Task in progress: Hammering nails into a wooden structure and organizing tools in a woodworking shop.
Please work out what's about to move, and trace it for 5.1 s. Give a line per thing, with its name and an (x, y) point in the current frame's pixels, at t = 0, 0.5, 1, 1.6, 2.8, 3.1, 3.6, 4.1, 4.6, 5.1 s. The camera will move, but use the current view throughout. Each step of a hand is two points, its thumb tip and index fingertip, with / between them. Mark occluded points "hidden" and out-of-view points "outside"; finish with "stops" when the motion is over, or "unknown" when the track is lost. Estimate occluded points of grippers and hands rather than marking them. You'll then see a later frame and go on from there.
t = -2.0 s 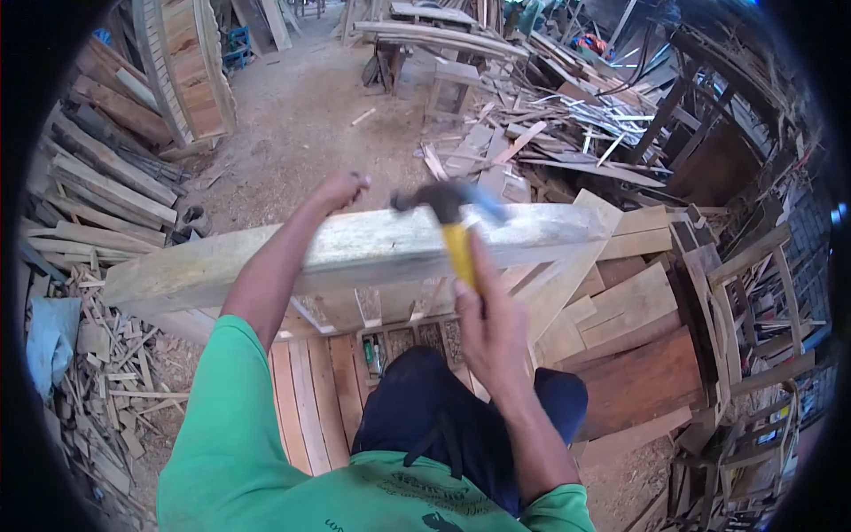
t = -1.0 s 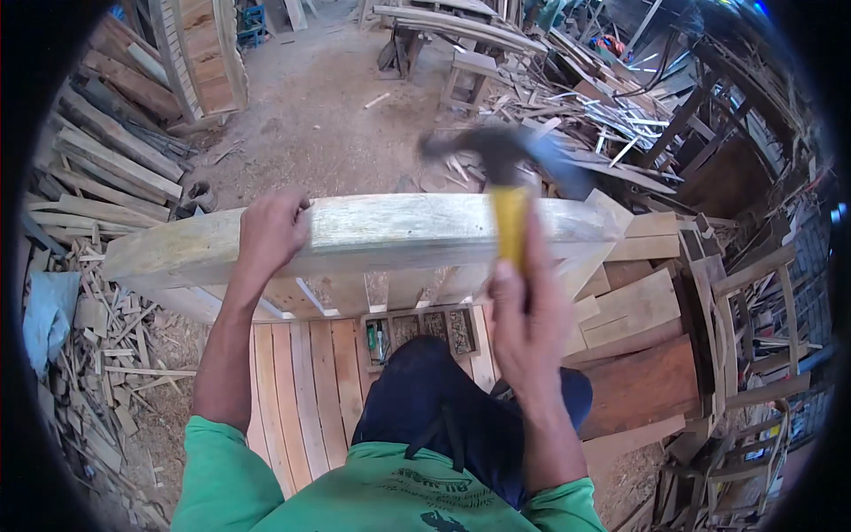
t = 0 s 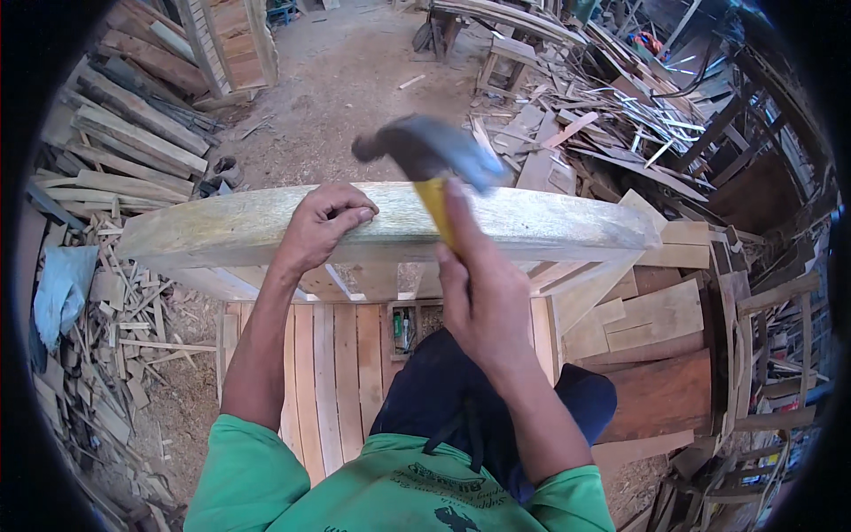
claw hammer with yellow and black handle: (439, 213) (452, 222) (418, 231) (478, 195) (392, 224) (391, 210) (518, 226) (538, 240) (531, 234) (545, 282)
left hand: (366, 215)/(370, 213) (364, 206)/(369, 199) (413, 159)/(406, 180) (408, 174)/(404, 186) (394, 162)/(389, 178) (393, 144)/(382, 172) (361, 185)/(355, 156) (435, 336)/(438, 323) (435, 322)/(428, 309) (431, 305)/(433, 294)
right hand: (457, 258)/(465, 190) (468, 258)/(487, 188) (439, 263)/(443, 202) (487, 259)/(530, 181) (426, 274)/(419, 216) (423, 272)/(417, 216) (524, 272)/(531, 224) (537, 273)/(553, 231) (533, 270)/(548, 229) (538, 288)/(551, 246)

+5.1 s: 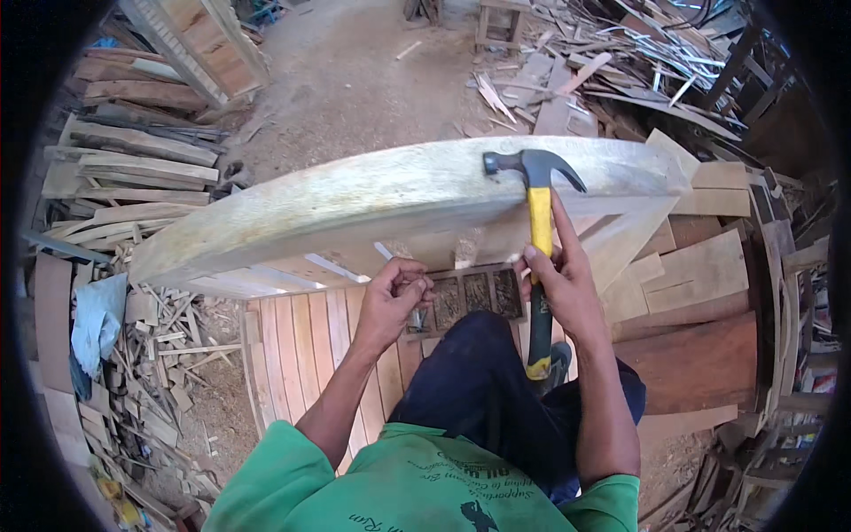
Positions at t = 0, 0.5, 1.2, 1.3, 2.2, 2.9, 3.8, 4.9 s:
claw hammer with yellow and black handle: (540, 239) (621, 311) (635, 343) (636, 341) (614, 326) (617, 304) (368, 220) hidden
left hand: (419, 278)/(420, 266) (449, 297)/(454, 284) (453, 298)/(448, 286) (454, 299)/(451, 287) (451, 280)/(456, 275) (460, 277)/(463, 278) (261, 214)/(266, 209) (222, 180)/(221, 165)
right hand: (529, 248)/(543, 194) (617, 319)/(627, 285) (631, 362)/(636, 336) (632, 359)/(637, 333) (609, 340)/(622, 311) (596, 321)/(628, 288) (378, 250)/(376, 187) (197, 158)/outside

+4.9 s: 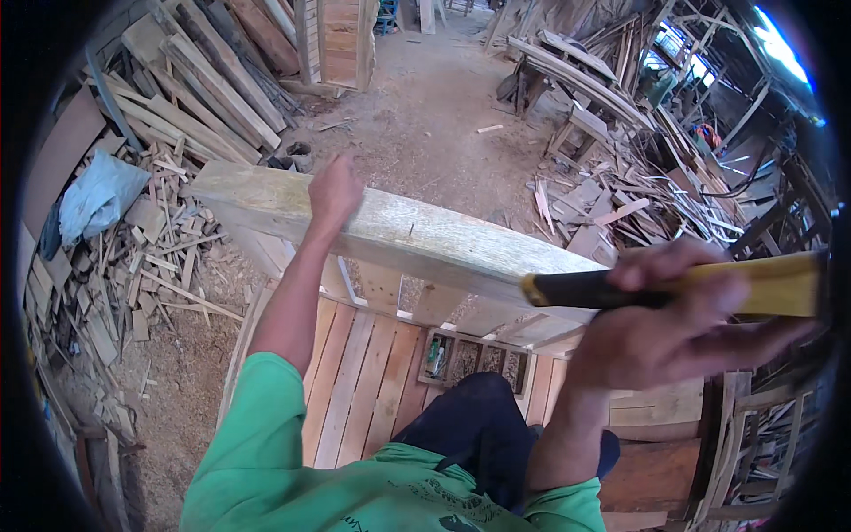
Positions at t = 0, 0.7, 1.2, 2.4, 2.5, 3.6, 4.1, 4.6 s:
claw hammer with yellow and black handle: (745, 285) (465, 258) (483, 255) (421, 255) (473, 335) (653, 330) (698, 317) (694, 324)
left hand: (350, 170)/(354, 157) (350, 170)/(350, 165) (344, 164)/(348, 156) (325, 158)/(329, 150) (305, 145)/(306, 147) (625, 279)/(620, 276) (626, 292)/(623, 288) (623, 288)/(622, 284)
right hand: (654, 266)/(689, 214) (469, 281)/(483, 232) (479, 281)/(498, 236) (444, 292)/(451, 239) (481, 361)/(501, 318) (643, 348)/(665, 323) (686, 334)/(712, 309) (688, 342)/(711, 314)

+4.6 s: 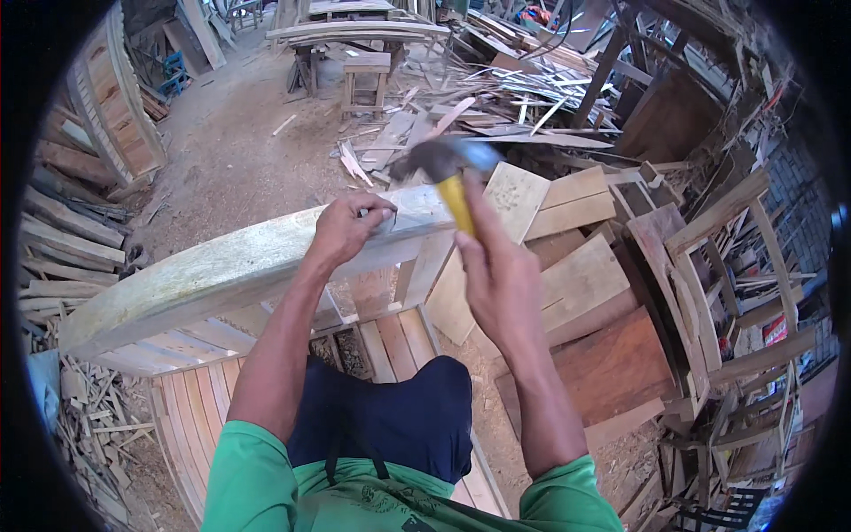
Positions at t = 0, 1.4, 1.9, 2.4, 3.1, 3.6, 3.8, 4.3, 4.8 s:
claw hammer with yellow and black handle: (457, 207) (422, 240) (436, 242) (416, 225) (415, 237) (353, 230) (367, 222) (675, 206) (591, 149)
small metal nail: hidden (329, 228) hidden hidden (338, 222) (341, 234) (337, 236) (346, 233) (346, 233)
left hand: (383, 211)/(386, 206) (323, 216)/(330, 215) (315, 218)/(327, 207) (299, 204)/(295, 201) (335, 215)/(340, 215) (343, 229)/(345, 227) (344, 231)/(346, 229) (342, 159)/(348, 167) (379, 194)/(383, 208)
right hand: (469, 237)/(482, 177) (451, 264)/(446, 213) (460, 273)/(461, 222) (444, 252)/(454, 191) (447, 257)/(450, 209) (403, 252)/(403, 187) (400, 257)/(405, 191) (530, 193)/(615, 118) (497, 204)/(562, 121)

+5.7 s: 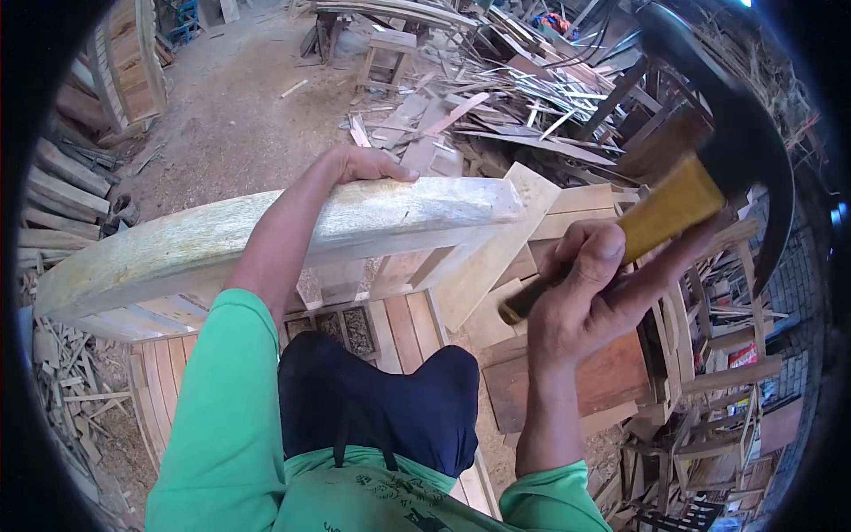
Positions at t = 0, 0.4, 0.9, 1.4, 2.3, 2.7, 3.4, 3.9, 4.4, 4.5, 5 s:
claw hammer with yellow and black handle: (652, 219) (603, 210) (639, 257) (438, 241) (410, 377) (410, 377) hidden hidden hidden hidden hidden
left hand: (418, 176)/(412, 192) (416, 178)/(411, 194) (415, 169)/(410, 183) (393, 160)/(402, 149) (433, 172)/(429, 145) (298, 465)/(289, 452) outside outside outside outside unknown
right hand: (550, 237)/(603, 189) (541, 242)/(585, 189) (519, 253)/(564, 206) (449, 264)/(460, 221) (445, 397)/(445, 387) (492, 394)/(494, 400) (326, 329)/(325, 326) (204, 463)/(207, 457) outside outside unknown

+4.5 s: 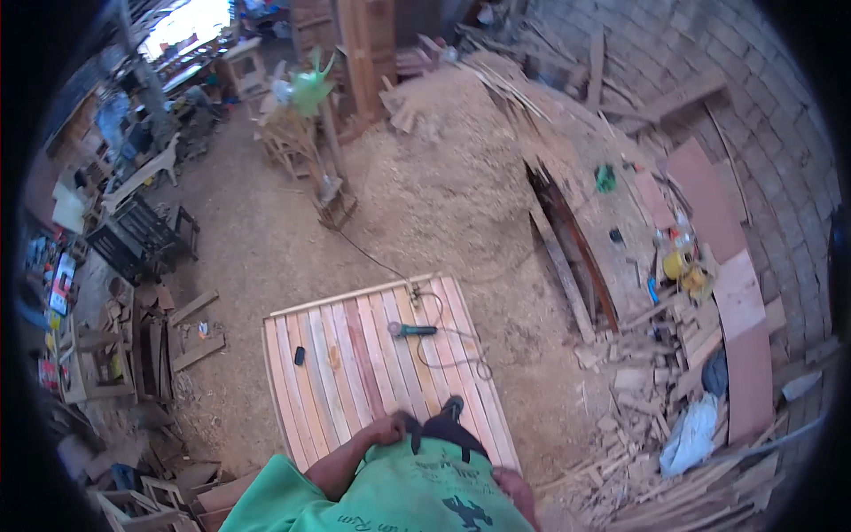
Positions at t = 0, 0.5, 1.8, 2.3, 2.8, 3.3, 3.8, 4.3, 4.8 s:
teal angle grinder: (411, 330) (411, 330) (434, 317) (551, 275) (614, 219) (612, 216) (614, 225) (598, 204) (598, 204)
cream power strip with plugs: (414, 295) (414, 295) (414, 295) (414, 295) (418, 290) (444, 230) (422, 191) (467, 193) (452, 241)
left hand: (400, 444)/(404, 438) (416, 442)/(417, 447) (427, 414)/(434, 422) (437, 360)/(429, 359) (450, 305)/(449, 309) (457, 216)/(458, 219) (433, 151)/(434, 153) (492, 193)/(490, 196) (499, 233)/(502, 233)
right hand: (492, 475)/(488, 472) (537, 431)/(532, 434) (451, 343)/(451, 342) (561, 311)/(563, 311) (621, 235)/(623, 239) (607, 244)/(618, 241) (612, 255)/(623, 252) (491, 200)/(489, 213) (468, 228)/(468, 232)

